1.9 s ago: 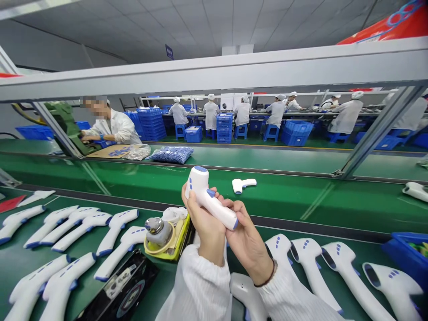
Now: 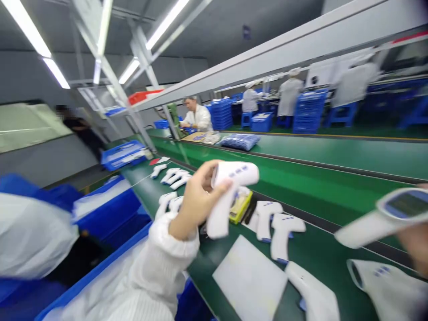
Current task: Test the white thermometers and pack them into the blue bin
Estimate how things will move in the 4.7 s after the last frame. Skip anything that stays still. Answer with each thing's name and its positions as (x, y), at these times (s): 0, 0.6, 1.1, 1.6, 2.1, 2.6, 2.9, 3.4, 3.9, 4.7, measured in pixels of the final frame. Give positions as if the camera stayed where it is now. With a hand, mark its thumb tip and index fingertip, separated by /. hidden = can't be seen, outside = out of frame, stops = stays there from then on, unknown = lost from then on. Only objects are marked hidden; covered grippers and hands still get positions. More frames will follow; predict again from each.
white thermometer with blue trim: (226, 192) hidden hidden (174, 197) (174, 197) (174, 197) (174, 197) (174, 197) hidden hidden
white thermometer with blue trim: hidden hidden hidden (380, 222) (368, 219) (365, 219) (362, 218) (357, 212) (287, 189) (283, 186)

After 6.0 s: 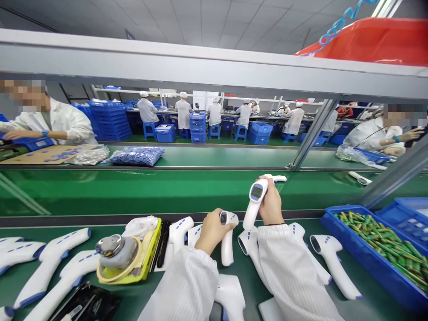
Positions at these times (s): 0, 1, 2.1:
white thermometer with blue trim: (255, 202) (240, 208) (239, 209)
left hand: (232, 225)/(226, 214) (252, 216)/(242, 184) (251, 213)/(241, 183)
right hand: (269, 176)/(261, 179) (245, 188)/(240, 184) (244, 197)/(237, 184)

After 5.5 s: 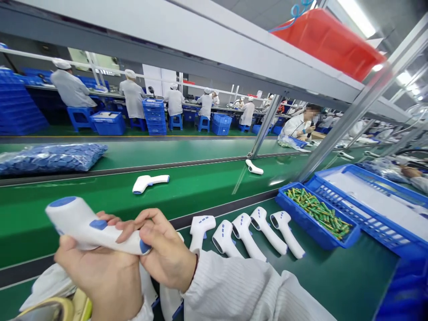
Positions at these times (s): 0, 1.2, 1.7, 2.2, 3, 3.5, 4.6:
white thermometer with blue trim: (201, 230) (201, 230) (201, 230) (201, 230) (213, 209) (191, 199) (178, 199)
white thermometer with blue trim: (94, 228) (151, 207) (189, 203) (198, 229) (156, 198) (157, 202) (124, 205)
white thermometer with blue trim: (147, 183) (164, 172) (232, 219) (323, 283) stops
left hand: (78, 228)/(86, 221) (122, 196)/(123, 187) (190, 204)/(189, 207) (201, 209)/(198, 223) (151, 196)/(154, 189) (175, 197)/(169, 195) (141, 190)/(132, 192)
right hand: (140, 235)/(142, 222) (160, 168)/(166, 167) unknown

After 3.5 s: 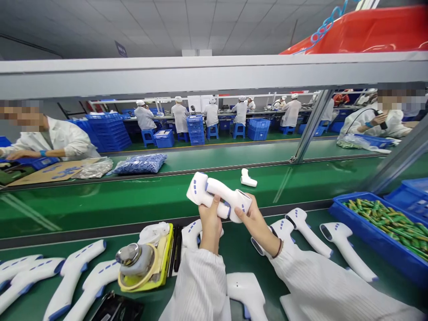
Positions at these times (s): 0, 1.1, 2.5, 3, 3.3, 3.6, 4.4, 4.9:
white thermometer with blue trim: (229, 196) (220, 191) hidden outside outside outside hidden hidden
white thermometer with blue trim: (204, 195) (188, 191) hidden outside outside outside hidden hidden
white thermometer with blue trim: (248, 178) hidden hidden hidden hidden (242, 196) (260, 198) (263, 200)
left hand: (217, 192)/(212, 191) (200, 180)/(191, 184) unknown

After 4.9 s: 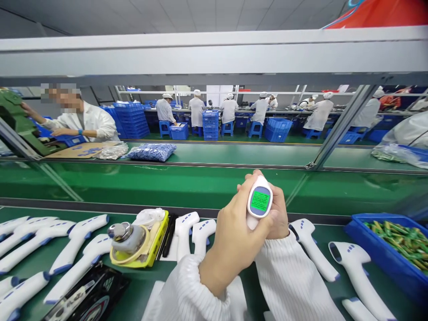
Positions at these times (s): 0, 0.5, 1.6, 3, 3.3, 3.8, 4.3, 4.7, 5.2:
white thermometer with blue trim: (359, 311) (359, 311) (359, 311) outside outside (302, 208) (272, 201) (267, 197) (270, 200)
white thermometer with blue trim: (259, 202) (256, 199) (203, 193) (227, 211) (240, 215) (240, 186) (235, 237) stops
left hand: (271, 212)/(260, 175) (269, 209)/(257, 173) (194, 181)/(204, 177) (208, 189)/(215, 181) (220, 191)/(222, 179) (247, 192)/(232, 166) (242, 212)/(240, 207) (275, 208)/(260, 179) (278, 210)/(269, 178)
right hand: (264, 181)/(256, 175) (263, 186)/(255, 174) (209, 240)/(199, 222) outside outside (331, 174)/(303, 176) (290, 174)/(275, 179) (277, 179)/(263, 175) (273, 184)/(265, 179)

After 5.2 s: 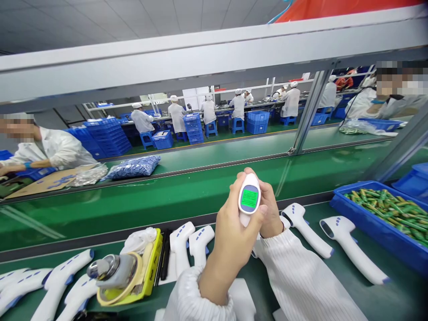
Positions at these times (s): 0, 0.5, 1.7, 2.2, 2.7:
white thermometer with blue trim: (249, 198) (248, 198) (206, 200) (169, 203) (170, 199)
left hand: (262, 204)/(249, 175) (261, 203)/(245, 174) (204, 183)/(202, 174) (180, 188)/(187, 184) unknown
right hand: (255, 178)/(247, 175) (254, 181)/(244, 173) (218, 203)/(217, 175) (203, 221)/(190, 213) (212, 199)/(213, 200)

